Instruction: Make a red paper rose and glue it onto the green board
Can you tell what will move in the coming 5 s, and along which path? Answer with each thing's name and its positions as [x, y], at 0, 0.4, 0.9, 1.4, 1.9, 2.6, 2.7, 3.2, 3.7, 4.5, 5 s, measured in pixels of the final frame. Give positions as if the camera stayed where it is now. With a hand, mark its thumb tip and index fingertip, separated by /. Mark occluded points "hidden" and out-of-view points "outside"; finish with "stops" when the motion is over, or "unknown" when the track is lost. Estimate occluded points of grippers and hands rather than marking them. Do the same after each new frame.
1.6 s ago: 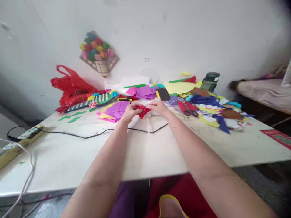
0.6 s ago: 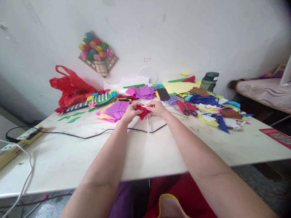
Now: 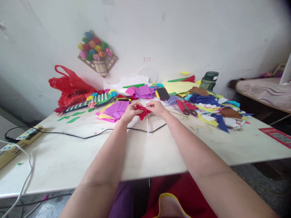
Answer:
thin white stick: hidden hidden hidden hidden hidden hidden hidden hidden hidden [152, 98] [149, 105]
left hand: [144, 111]/[141, 106] [144, 111]/[140, 108] [144, 112]/[141, 103] [141, 107]/[137, 99] [144, 109]/[141, 100] [145, 113]/[144, 107] [145, 113]/[144, 107] [140, 108]/[138, 103] [139, 108]/[138, 103] [142, 111]/[141, 106] [144, 112]/[143, 108]
right hand: [147, 108]/[146, 109] [147, 108]/[147, 110] [147, 106]/[147, 107] [146, 105]/[148, 107] [148, 104]/[150, 106] [147, 106]/[149, 108] [147, 106]/[149, 108] [157, 103]/[156, 104] [165, 111]/[168, 107] [157, 102]/[156, 105] [150, 104]/[150, 109]

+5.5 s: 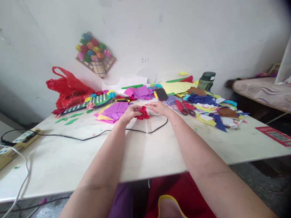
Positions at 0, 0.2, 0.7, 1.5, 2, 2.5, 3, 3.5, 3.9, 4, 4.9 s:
left hand: [143, 114]/[144, 109] [143, 115]/[144, 109] [141, 110]/[143, 109] [141, 109]/[142, 110] [140, 108]/[139, 110] [140, 108]/[140, 110] [142, 109]/[140, 112] stops
right hand: [147, 107]/[144, 107] [147, 108]/[144, 107] [147, 108]/[143, 107] [144, 109]/[139, 108] [145, 109]/[138, 106] [145, 109]/[139, 107] [143, 107]/[141, 110] stops

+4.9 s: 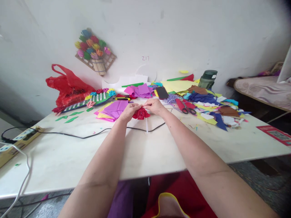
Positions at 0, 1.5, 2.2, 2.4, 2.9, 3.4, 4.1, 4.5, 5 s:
left hand: [143, 106]/[140, 110] [139, 103]/[139, 107] [142, 109]/[142, 107] [143, 109]/[141, 107] [143, 108]/[140, 105] [143, 107]/[139, 105] [138, 101]/[138, 103] stops

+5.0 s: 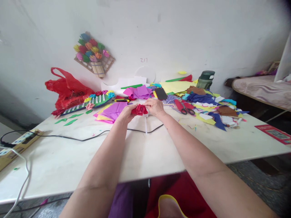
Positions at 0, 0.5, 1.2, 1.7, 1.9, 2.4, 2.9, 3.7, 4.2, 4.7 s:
red paper rose: [140, 110] [140, 110] [141, 110] [141, 109] [141, 109] [139, 110] [140, 112] [134, 109] stops
white hot glue gun: hidden hidden hidden hidden hidden hidden hidden [148, 112] [155, 106] [156, 101]
left hand: [138, 105]/[139, 105] [138, 103]/[138, 105] [145, 110]/[142, 107] [144, 110]/[141, 107] [144, 110]/[141, 106] [137, 104]/[139, 105] [139, 106]/[138, 110] [133, 102]/[131, 109] unknown
right hand: [145, 105]/[141, 105] [145, 105]/[141, 106] [145, 105]/[141, 105] [144, 105]/[141, 105] [144, 106]/[140, 105] [145, 106]/[141, 105] [144, 107]/[140, 105] [152, 116]/[151, 109] [156, 112]/[157, 108] [153, 108]/[157, 107]

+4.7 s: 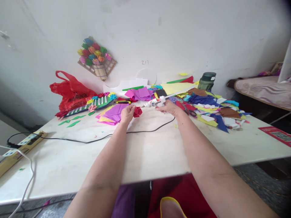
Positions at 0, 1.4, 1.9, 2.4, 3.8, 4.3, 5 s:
white hot glue gun: [157, 102] [153, 103] [153, 103] [155, 102] [145, 114] stops
right hand: [155, 110]/[158, 109] [152, 109]/[152, 105] [152, 109]/[152, 105] [153, 108]/[154, 107] [148, 112]/[147, 111] [146, 108]/[145, 107] [146, 109]/[143, 108]

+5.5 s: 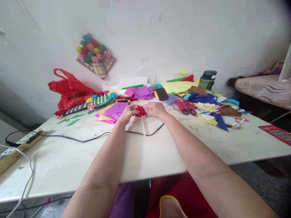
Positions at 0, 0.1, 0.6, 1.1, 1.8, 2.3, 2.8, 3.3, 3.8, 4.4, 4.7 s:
red paper rose: [140, 111] [140, 111] [140, 111] [140, 111] [139, 110] [137, 109] [134, 107] [135, 107] [140, 107] [146, 111] [148, 113]
left hand: [141, 112]/[139, 107] [141, 112]/[139, 107] [140, 111]/[138, 107] [140, 111]/[139, 106] [139, 110]/[138, 105] [137, 108]/[135, 104] [132, 106]/[129, 102] [134, 105]/[132, 102] [139, 106]/[137, 102] [144, 110]/[143, 104] [147, 112]/[145, 108]
right hand: [145, 108]/[142, 106] [145, 107]/[142, 106] [145, 107]/[144, 107] [145, 106]/[143, 106] [145, 106]/[145, 108] [146, 106]/[146, 108] [148, 106]/[147, 107] [161, 110]/[158, 109] [148, 102]/[148, 106] [149, 106]/[149, 107] [149, 108]/[149, 108]

